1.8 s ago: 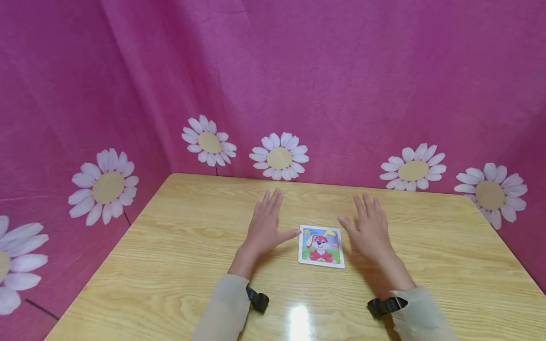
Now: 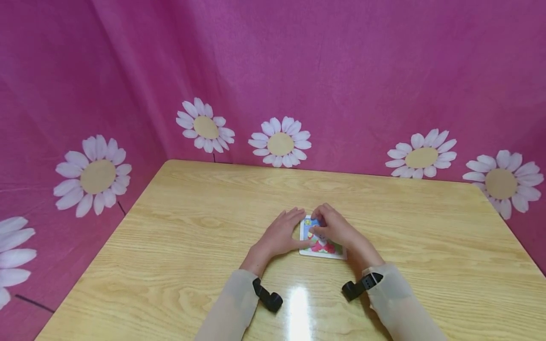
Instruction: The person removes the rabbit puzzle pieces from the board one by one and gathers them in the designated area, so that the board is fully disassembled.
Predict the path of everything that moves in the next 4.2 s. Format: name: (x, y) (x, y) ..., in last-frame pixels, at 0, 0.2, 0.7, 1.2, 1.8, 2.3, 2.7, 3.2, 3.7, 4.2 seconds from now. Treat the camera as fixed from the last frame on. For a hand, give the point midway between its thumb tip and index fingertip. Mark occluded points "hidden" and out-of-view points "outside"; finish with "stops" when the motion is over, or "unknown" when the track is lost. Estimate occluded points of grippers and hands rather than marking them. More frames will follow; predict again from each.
blue corner puzzle piece with yellow-green emblem: (309, 224) (308, 224) (309, 223) (310, 222) (319, 221) (337, 222) (351, 223) (364, 225) stops
right hand: (313, 221) (313, 220) (313, 220) (316, 219) (325, 217) (343, 217) (356, 219) (369, 221) stops

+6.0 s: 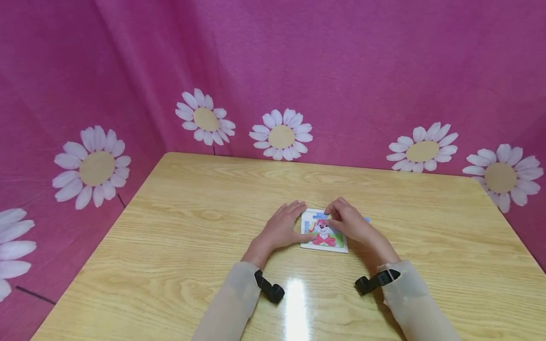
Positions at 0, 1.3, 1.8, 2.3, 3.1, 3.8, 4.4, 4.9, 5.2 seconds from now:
blue edge puzzle piece with red patch: (322, 217) (322, 217) (322, 217) (323, 215) (347, 217) (368, 222) (383, 223) stops
right hand: (327, 216) (327, 214) (327, 212) (330, 210) (353, 213) (374, 217) (388, 219) stops

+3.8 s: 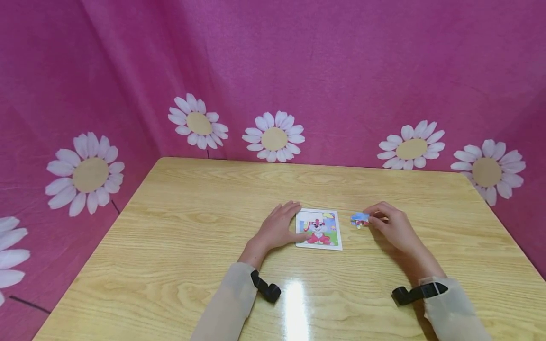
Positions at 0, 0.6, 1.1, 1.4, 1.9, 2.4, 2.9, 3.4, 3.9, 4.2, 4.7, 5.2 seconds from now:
blue edge puzzle piece with red patch: (360, 219) (375, 220) stops
right hand: (366, 214) (380, 216) (381, 216) (380, 215) (379, 215) (375, 213) (340, 215) (331, 217) (331, 215) (331, 214) (334, 213) (338, 212)

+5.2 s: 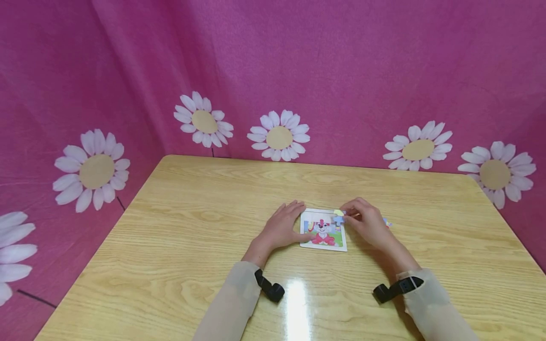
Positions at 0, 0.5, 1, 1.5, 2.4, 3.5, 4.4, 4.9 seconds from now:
blue corner puzzle piece with pale yellow ear: (339, 218) (357, 219) (379, 220) (396, 222) (402, 223) stops
right hand: (343, 212) (361, 213) (381, 215) (397, 215) (404, 217) (399, 215) (327, 222) (317, 223)

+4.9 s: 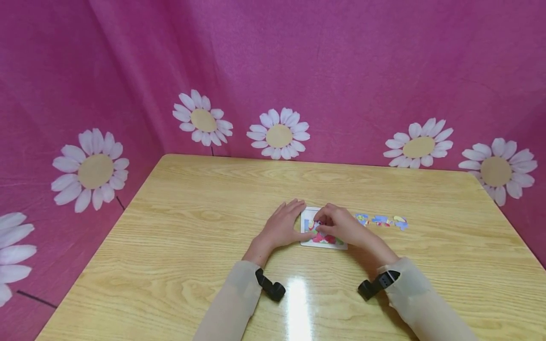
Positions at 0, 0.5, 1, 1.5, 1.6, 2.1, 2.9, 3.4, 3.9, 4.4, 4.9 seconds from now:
light blue edge puzzle piece with drooping ear: (309, 224) (310, 225) (311, 224) (312, 223) (314, 223) (332, 225) (359, 231) (367, 233) stops
right hand: (317, 222) (318, 221) (318, 219) (320, 219) (322, 219) (339, 221) (365, 226) (373, 229) (373, 230) (370, 229) (356, 224)

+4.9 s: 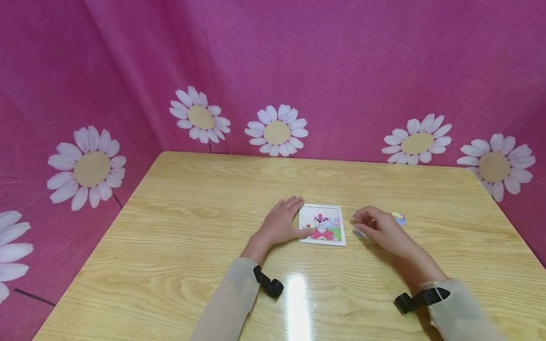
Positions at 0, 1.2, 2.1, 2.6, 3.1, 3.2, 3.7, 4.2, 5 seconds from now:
rabbit face puzzle piece: (321, 223) (320, 222) (321, 220) (336, 222) (362, 227) (365, 228) (385, 231) stops
right hand: (355, 220) (322, 218) (326, 214) (341, 215) (363, 218) (368, 219) (387, 222) stops

